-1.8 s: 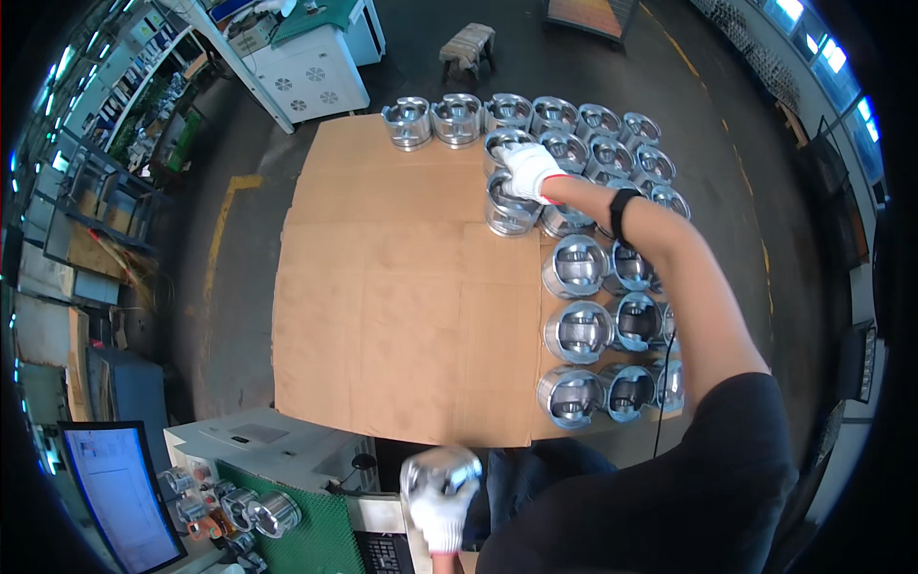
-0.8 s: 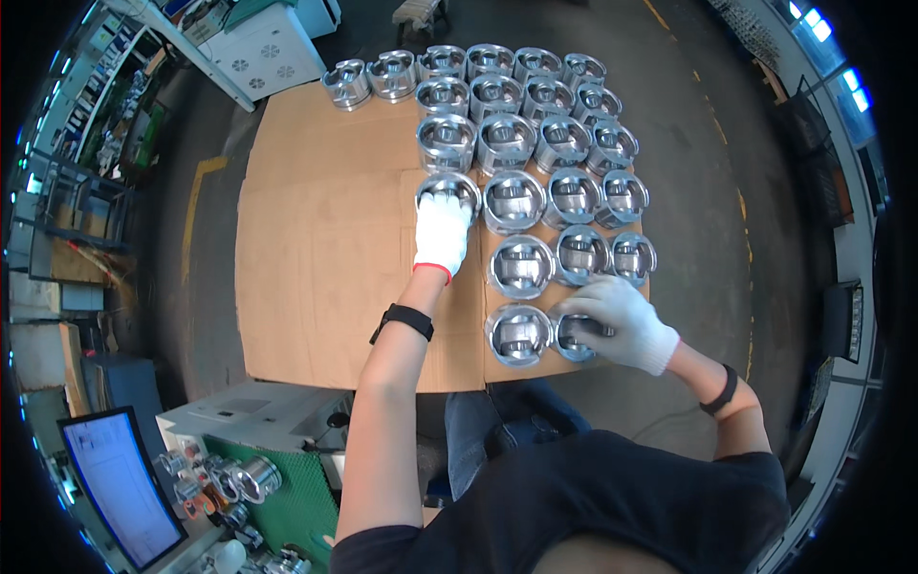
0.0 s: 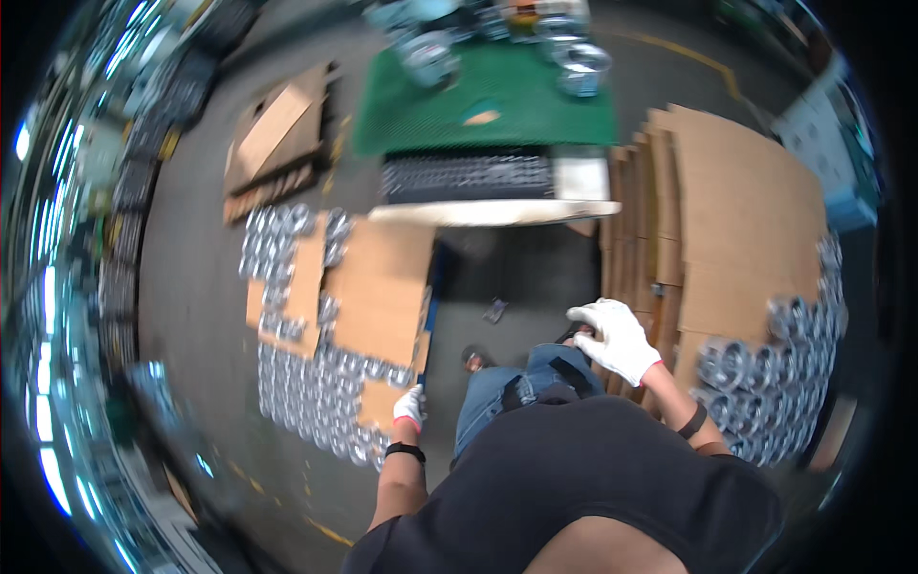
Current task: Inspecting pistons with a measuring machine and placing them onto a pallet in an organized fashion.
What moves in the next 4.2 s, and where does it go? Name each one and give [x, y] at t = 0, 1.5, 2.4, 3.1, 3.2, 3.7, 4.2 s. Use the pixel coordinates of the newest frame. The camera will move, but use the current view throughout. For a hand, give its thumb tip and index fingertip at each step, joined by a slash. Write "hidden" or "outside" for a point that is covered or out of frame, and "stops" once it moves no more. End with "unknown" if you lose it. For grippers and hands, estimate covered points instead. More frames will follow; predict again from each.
silver metal piston: hidden [316, 454] [331, 436] [345, 433] [342, 437] [324, 473] [318, 442]
silver metal piston: hidden [357, 455] [367, 441] [378, 440] [375, 444] [364, 477] hidden
silver metal piston: hidden [321, 397] [370, 367] [379, 367] [377, 375] [422, 373] [580, 409]
silver metal piston: hidden [341, 405] [385, 383] [392, 383] [389, 391] [421, 417] [551, 446]
left hand: [419, 385]/[424, 392] [424, 467]/[434, 466] [388, 440]/[375, 431] [390, 443]/[383, 438] [387, 445]/[377, 440] [371, 470]/[348, 451] [357, 443]/[332, 421]
right hand: [580, 341]/[575, 319] [359, 376]/[360, 374] [394, 371]/[382, 367] [400, 371]/[390, 370] [396, 380]/[386, 378] [445, 397]/[438, 381] [560, 430]/[568, 414]

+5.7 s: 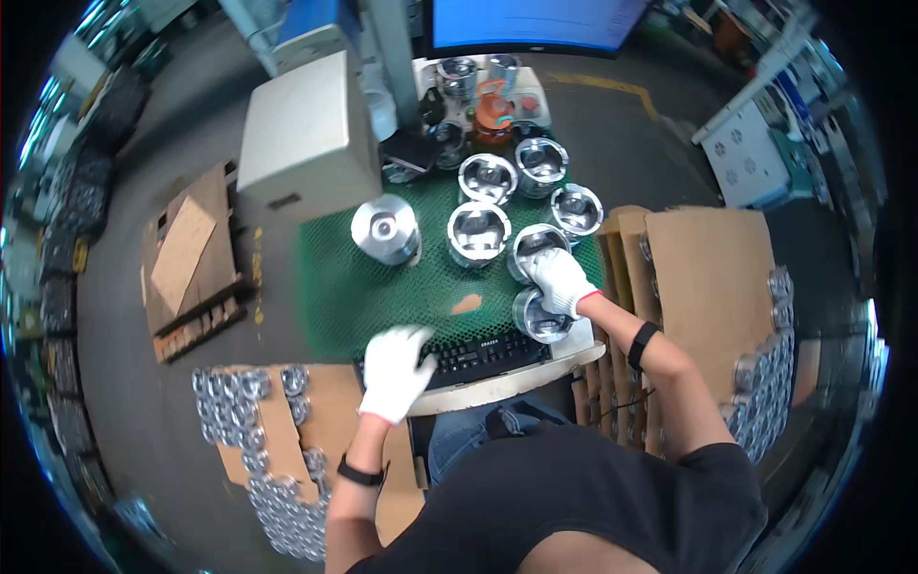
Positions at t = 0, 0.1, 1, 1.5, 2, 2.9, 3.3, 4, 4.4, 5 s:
silver metal piston: [542, 316] [538, 315] [377, 411] [277, 399] [438, 358] [401, 234] [401, 225] [374, 232] stops
silver metal piston: [386, 230] [386, 230] [386, 230] [386, 230] [386, 230] [327, 419] [330, 450] [319, 434] [285, 419] [297, 421]
left hand: [430, 355]/[429, 333] [409, 400]/[401, 382] [359, 409]/[372, 391] [227, 412]/[246, 386] [356, 356]/[352, 330] [331, 429]/[311, 404] [332, 460]/[317, 443] [306, 436]/[303, 421] [291, 420]/[287, 403] [301, 423]/[295, 405]
right hand: [548, 289]/[530, 267] [542, 288]/[523, 267] [401, 415]/[360, 415] [308, 446]/[298, 406] [456, 355]/[444, 344] [395, 231]/[406, 221] [391, 218]/[400, 207] [369, 278]/[369, 232] [418, 378]/[426, 345] [443, 413]/[447, 387]

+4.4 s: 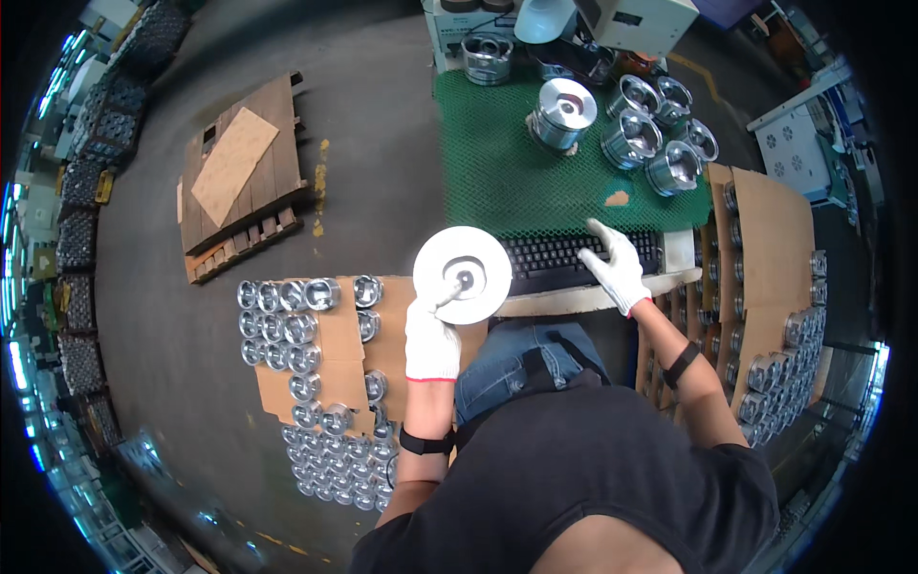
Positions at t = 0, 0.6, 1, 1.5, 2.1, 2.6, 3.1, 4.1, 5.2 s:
silver metal piston: [673, 168] [673, 168] [673, 168] [673, 168] [673, 168] [673, 168] [672, 173] [479, 238] [579, 150]
silver metal piston: [564, 113] [564, 113] [564, 113] [564, 113] [564, 113] [564, 113] [564, 113] [564, 113] [509, 243]
silver metal piston: [462, 276] [497, 270] [501, 268] [515, 276] [483, 121] [482, 89] stops
left hand: [452, 286]/[443, 268] [479, 284]/[467, 264] [482, 283]/[470, 263] [479, 297]/[486, 283] [444, 330]/[446, 321] [450, 277]/[453, 271] [512, 222]/[517, 220] [403, 242]/[435, 217] [504, 259]/[476, 227]
right hand: [583, 256]/[592, 224] [600, 297]/[601, 273] [582, 297]/[580, 274] [575, 238]/[542, 246] [475, 148]/[474, 142] [486, 162]/[487, 148] [674, 198]/[674, 188] [545, 206]/[510, 199] [589, 142]/[590, 131]

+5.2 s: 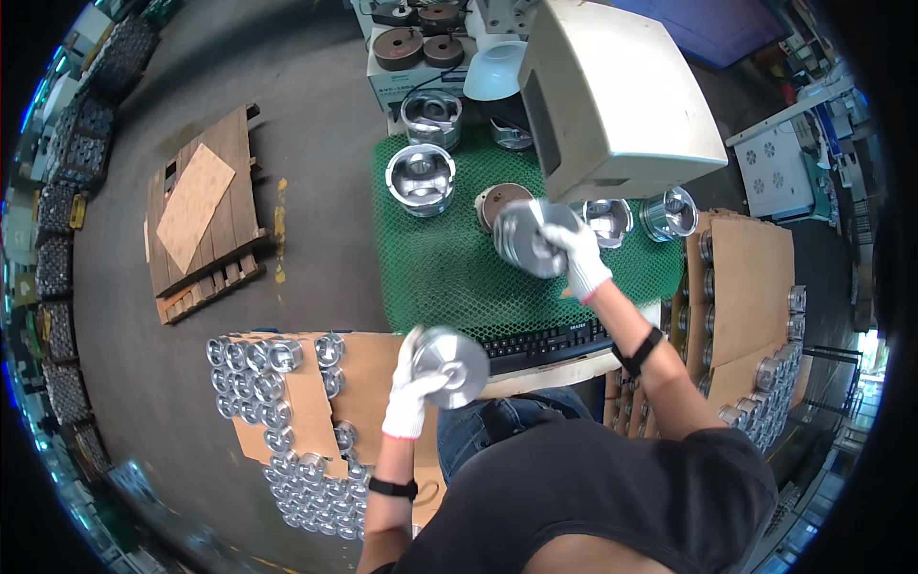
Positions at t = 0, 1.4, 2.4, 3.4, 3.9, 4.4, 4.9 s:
silver metal piston: [605, 220] [605, 220] [605, 220] [605, 220] [568, 294] [379, 448] [563, 346]
silver metal piston: [534, 237] [514, 205] stops
silver metal piston: [448, 366] [412, 419] [475, 356] [421, 246] stops
left hand: [444, 377]/[420, 331] [402, 419]/[403, 402] [392, 429]/[397, 416] [451, 358]/[456, 348] [389, 416]/[390, 401] [324, 440]/[339, 406] [514, 323]/[519, 319]
right hand: [544, 233]/[547, 212] [500, 351]/[504, 316] [461, 370]/[464, 353] [586, 274]/[592, 268] [552, 317]/[558, 295] [409, 447]/[385, 412] [593, 339]/[569, 341]

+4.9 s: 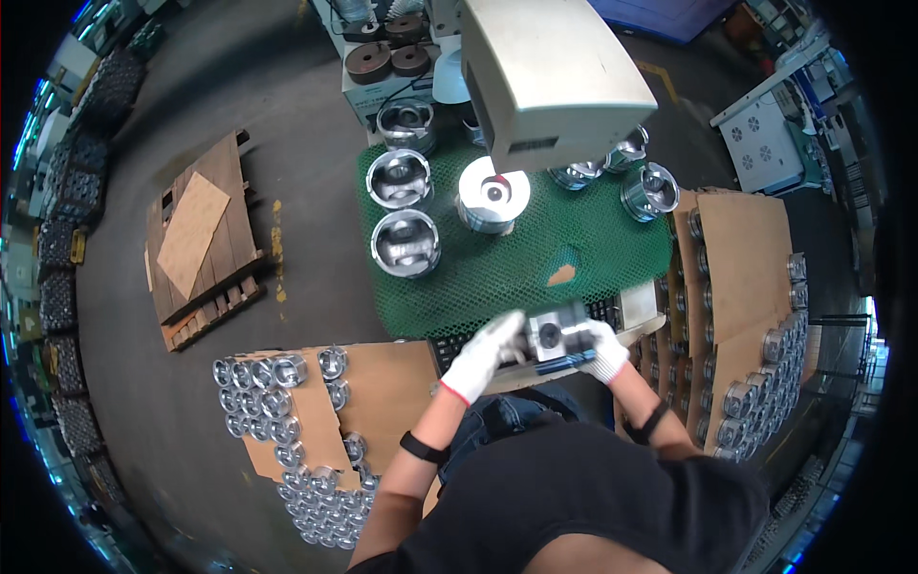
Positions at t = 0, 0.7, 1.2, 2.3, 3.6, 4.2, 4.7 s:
silver metal piston: [556, 334] [553, 231] [494, 193] stops
silver metal piston: [492, 195] [495, 313] [393, 432] [490, 403] [411, 315] [530, 407] [609, 474]
silver metal piston: [406, 244] [406, 244] [406, 244] [406, 244] [405, 248] [497, 345] [649, 425]
left hand: [503, 312]/[509, 310] [500, 324]/[462, 278] [398, 438]/[367, 421] [468, 403]/[480, 389] [400, 327]/[425, 323] [372, 369]/[359, 355] [415, 199]/[406, 178]
right hand: [585, 325]/[562, 329] [567, 223]/[564, 212] [495, 185]/[497, 178] [524, 354]/[490, 368] [413, 296]/[403, 264] [513, 374]/[494, 356] [621, 453]/[629, 429]

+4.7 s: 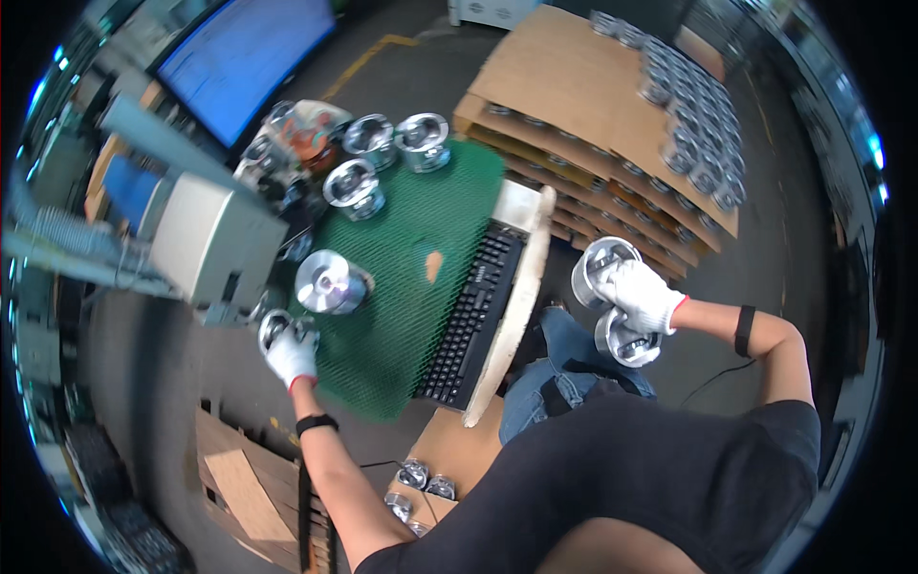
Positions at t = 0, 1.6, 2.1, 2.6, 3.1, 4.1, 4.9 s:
silver metal piston: [628, 336] [644, 130] stops
silver metal piston: [605, 273] [651, 100] stops
silver metal piston: [284, 334] [580, 219] [594, 167] [595, 70] [597, 73] [619, 46] [624, 36]
left hand: [309, 339]/[291, 333] [583, 228]/[556, 230] [597, 181]/[575, 177] [591, 99]/[590, 91] [551, 121]/[524, 93] stops
right hand: [621, 311]/[602, 291] [638, 141]/[636, 134] [637, 138]/[635, 126] [607, 80]/[603, 78] [589, 88]/[586, 90] [618, 53]/[612, 51] [620, 63]/[615, 52]

